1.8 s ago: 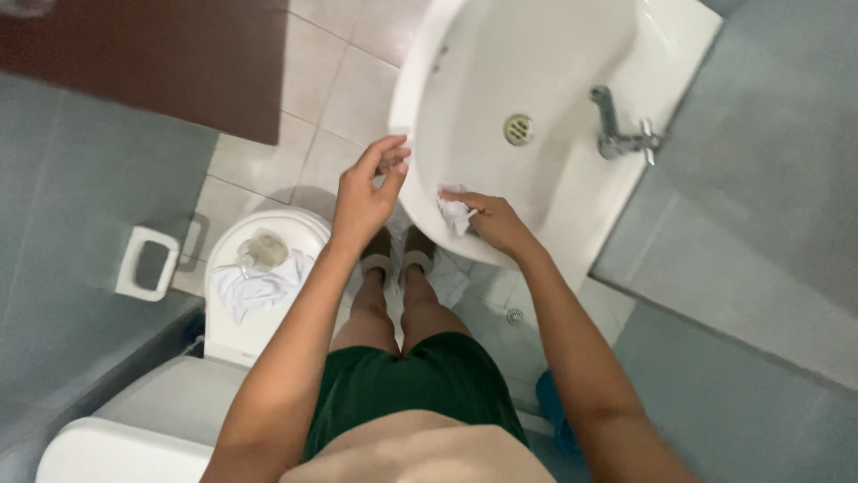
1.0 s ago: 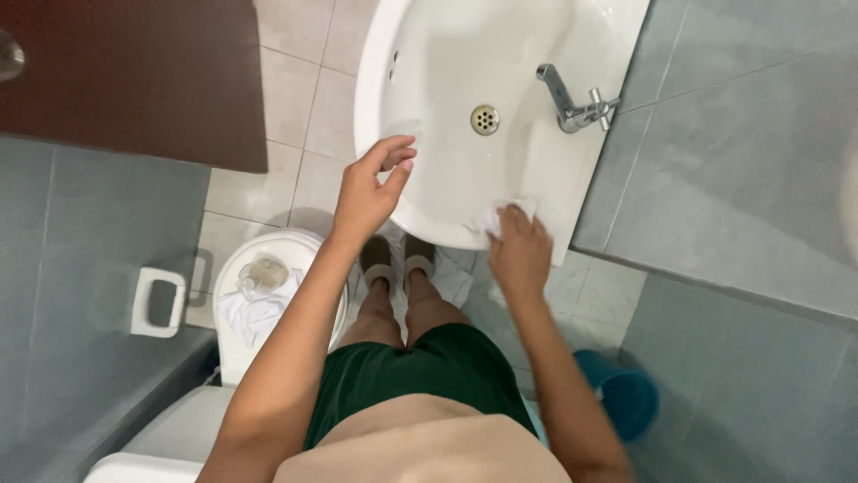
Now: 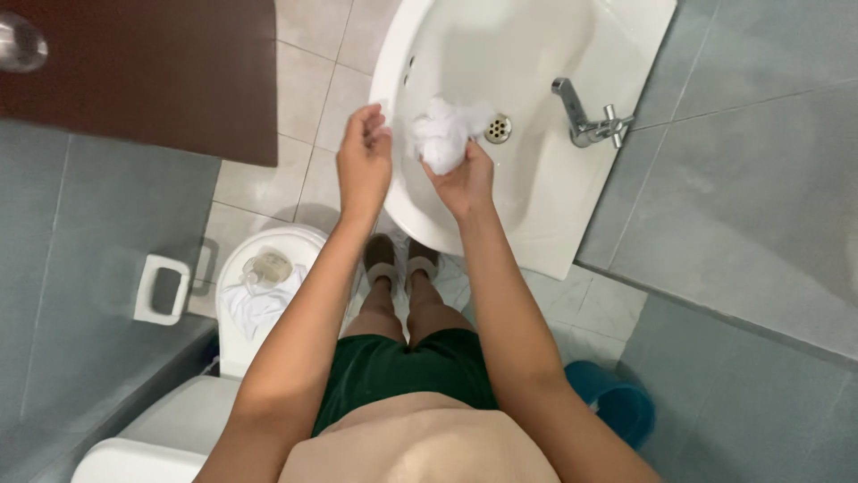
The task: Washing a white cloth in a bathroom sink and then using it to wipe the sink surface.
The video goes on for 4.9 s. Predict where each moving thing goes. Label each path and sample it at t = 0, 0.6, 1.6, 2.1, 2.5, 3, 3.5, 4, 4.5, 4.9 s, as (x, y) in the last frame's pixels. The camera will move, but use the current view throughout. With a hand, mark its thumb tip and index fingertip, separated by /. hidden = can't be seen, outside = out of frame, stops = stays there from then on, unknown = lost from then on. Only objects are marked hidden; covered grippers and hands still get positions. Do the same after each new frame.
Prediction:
small white cleaning cloth: (444, 134) (492, 125) (510, 115) (490, 115) (495, 89) (538, 105) (498, 64) (422, 67) (464, 116) (468, 133)
chrome cross-shaped tap handle: (614, 126) (605, 120) (589, 120) (607, 103) stops
left hand: (391, 130)/(384, 110) (479, 147)/(470, 107) (494, 90)/(523, 76) (509, 78)/(525, 65) (457, 100)/(469, 64) (494, 78)/(503, 75) (491, 48)/(511, 44) (387, 147)/(339, 109) (342, 153)/(350, 148) (361, 147)/(355, 151)
right hand: (462, 134)/(446, 117) (591, 117)/(612, 97) (580, 130)/(568, 115) (490, 98)/(492, 93) (533, 86)/(523, 85) (577, 105)/(566, 112) (475, 75)/(509, 47) (433, 71)/(438, 60) (474, 115)/(477, 109) (463, 150)/(484, 139)

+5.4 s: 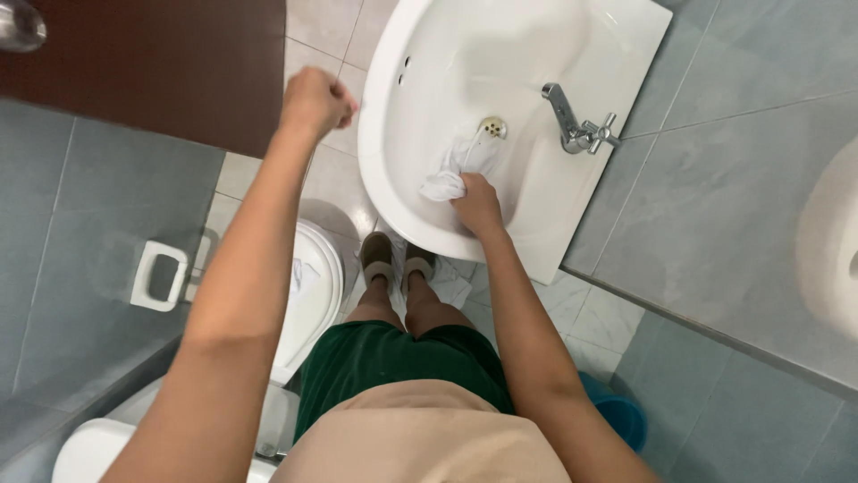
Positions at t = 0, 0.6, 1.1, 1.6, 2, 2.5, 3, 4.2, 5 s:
small white cleaning cloth: (457, 169) (460, 170) (460, 165) (460, 165) (460, 165) (460, 165) (460, 165) (435, 80) (440, 77)
left hand: (352, 104)/(351, 108) (378, 129)/(370, 137) (468, 52)/(472, 60) (444, 59)/(448, 66) (443, 88)/(440, 50) (505, 78)/(505, 84) (420, 89)/(433, 77) (444, 83)/(439, 77) (446, 86)/(445, 71)
right hand: (451, 198)/(457, 180) (451, 198)/(457, 180) (440, 152)/(469, 116) (510, 89)/(506, 85) (509, 96)/(532, 80) (511, 86)/(518, 77) (524, 74)/(533, 61) (484, 118)/(479, 107) (517, 85)/(522, 78)

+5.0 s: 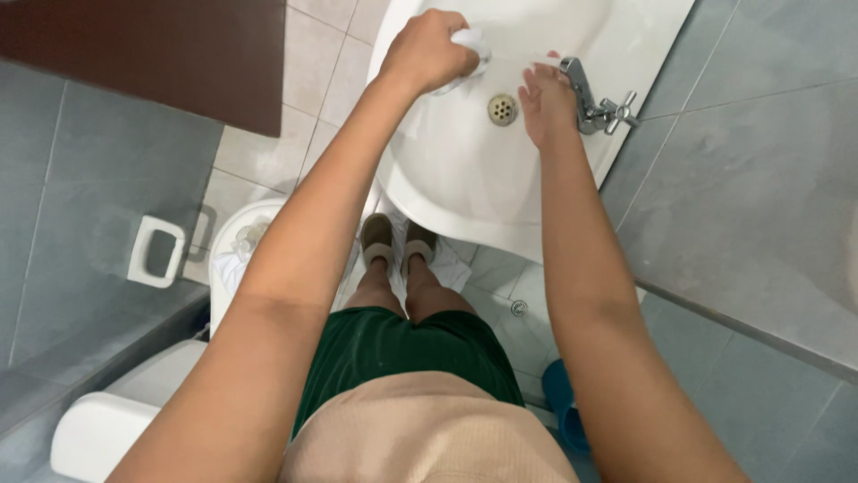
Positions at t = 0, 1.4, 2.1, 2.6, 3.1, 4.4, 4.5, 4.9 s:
small white cleaning cloth: (465, 56) (521, 94) (516, 88) (502, 92) (466, 100) (484, 99) (479, 98) (451, 125)
chrome cross-shaped tap handle: (622, 111) (622, 111) (622, 111) (622, 111) (625, 141) (605, 122) stops
left hand: (467, 66)/(466, 51) (543, 84)/(519, 69) (533, 79)/(528, 70) (495, 89)/(488, 89) (473, 92)/(459, 68) (499, 79)/(486, 99) (490, 81)/(480, 97) (468, 117)/(450, 94)
right hand: (535, 69)/(541, 62) (541, 90)/(528, 77) (480, 105)/(485, 92) (472, 113)/(488, 120) (606, 126)/(610, 130) (450, 135)/(461, 146) (449, 141)/(464, 153) (444, 141)/(459, 124)

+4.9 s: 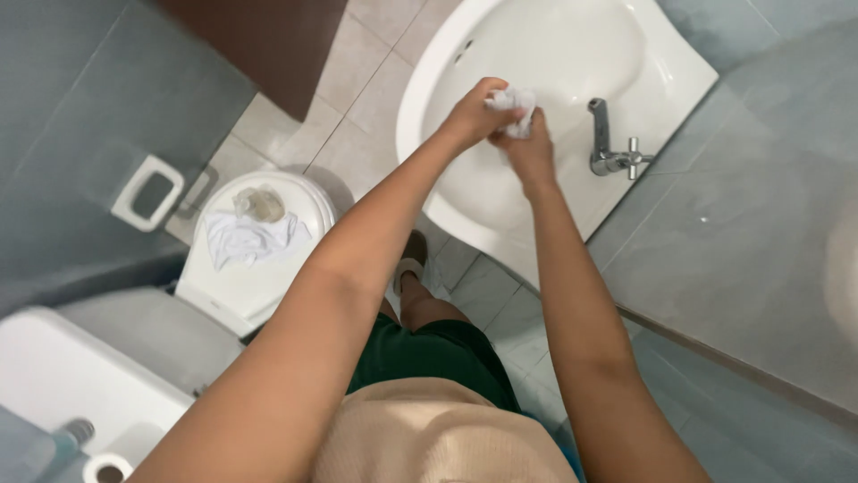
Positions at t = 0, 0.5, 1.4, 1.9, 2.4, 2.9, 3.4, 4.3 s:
small white cleaning cloth: (513, 110) (345, 111) (240, 269) (242, 268) (238, 265) (253, 238) (371, 134) (427, 120)
left hand: (518, 115)/(505, 93) (334, 123)/(334, 99) (227, 237)/(225, 224) (228, 240)/(227, 231) (223, 239)/(222, 225) (229, 212)/(227, 201) (295, 94)/(315, 84) (360, 144)/(376, 138)
right hand: (492, 131)/(507, 121) (333, 149)/(352, 96) (236, 263)/(233, 254) (239, 260)/(233, 251) (238, 259)/(231, 250) (252, 243)/(252, 232) (367, 125)/(406, 121) (433, 121)/(432, 110)

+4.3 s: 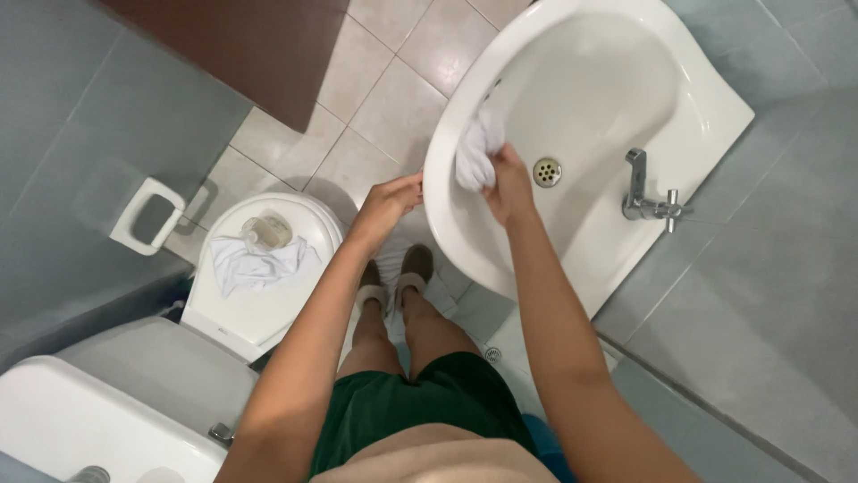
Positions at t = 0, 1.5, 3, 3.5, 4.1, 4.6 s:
small white cleaning cloth: (477, 150) (529, 28) (532, 29) (548, 74) (488, 130) (494, 124)
left hand: (415, 184)/(427, 173) (405, 184)/(411, 159) (394, 180)/(397, 156) (399, 185)/(405, 163) (420, 190)/(425, 168) (414, 206)/(422, 179)
right hand: (486, 153)/(482, 139) (528, 37)/(523, 25) (498, 69)/(537, 32) (510, 75)/(549, 60) (478, 140)/(497, 121) (478, 137)/(492, 120)

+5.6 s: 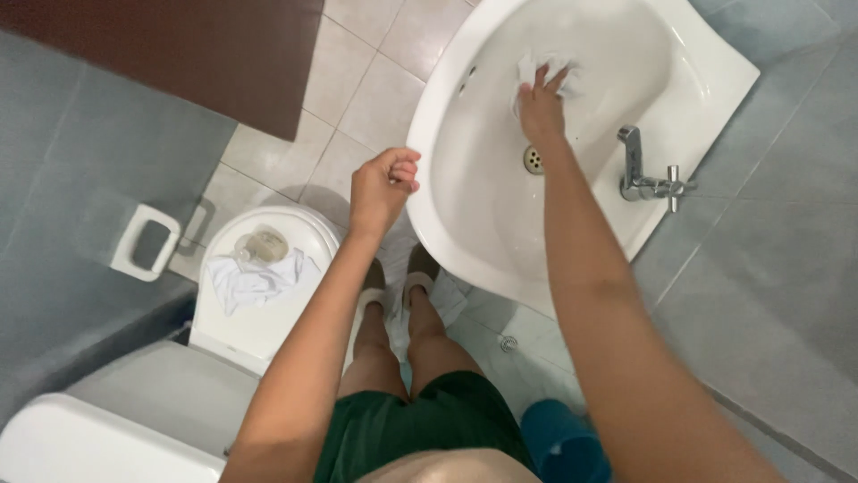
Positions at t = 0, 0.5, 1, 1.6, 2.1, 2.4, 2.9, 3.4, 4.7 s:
small white cleaning cloth: (547, 81) (552, 88) (559, 92) (471, 213) (617, 83) (558, 151) (562, 142) (474, 172) (611, 228)
right hand: (511, 95)/(535, 75) (520, 98)/(535, 80) (526, 99)/(550, 75) (475, 221)/(478, 194) (582, 102)/(592, 75) (547, 154)/(553, 148) (563, 129)/(572, 110) (468, 183)/(488, 179) (599, 244)/(609, 227)

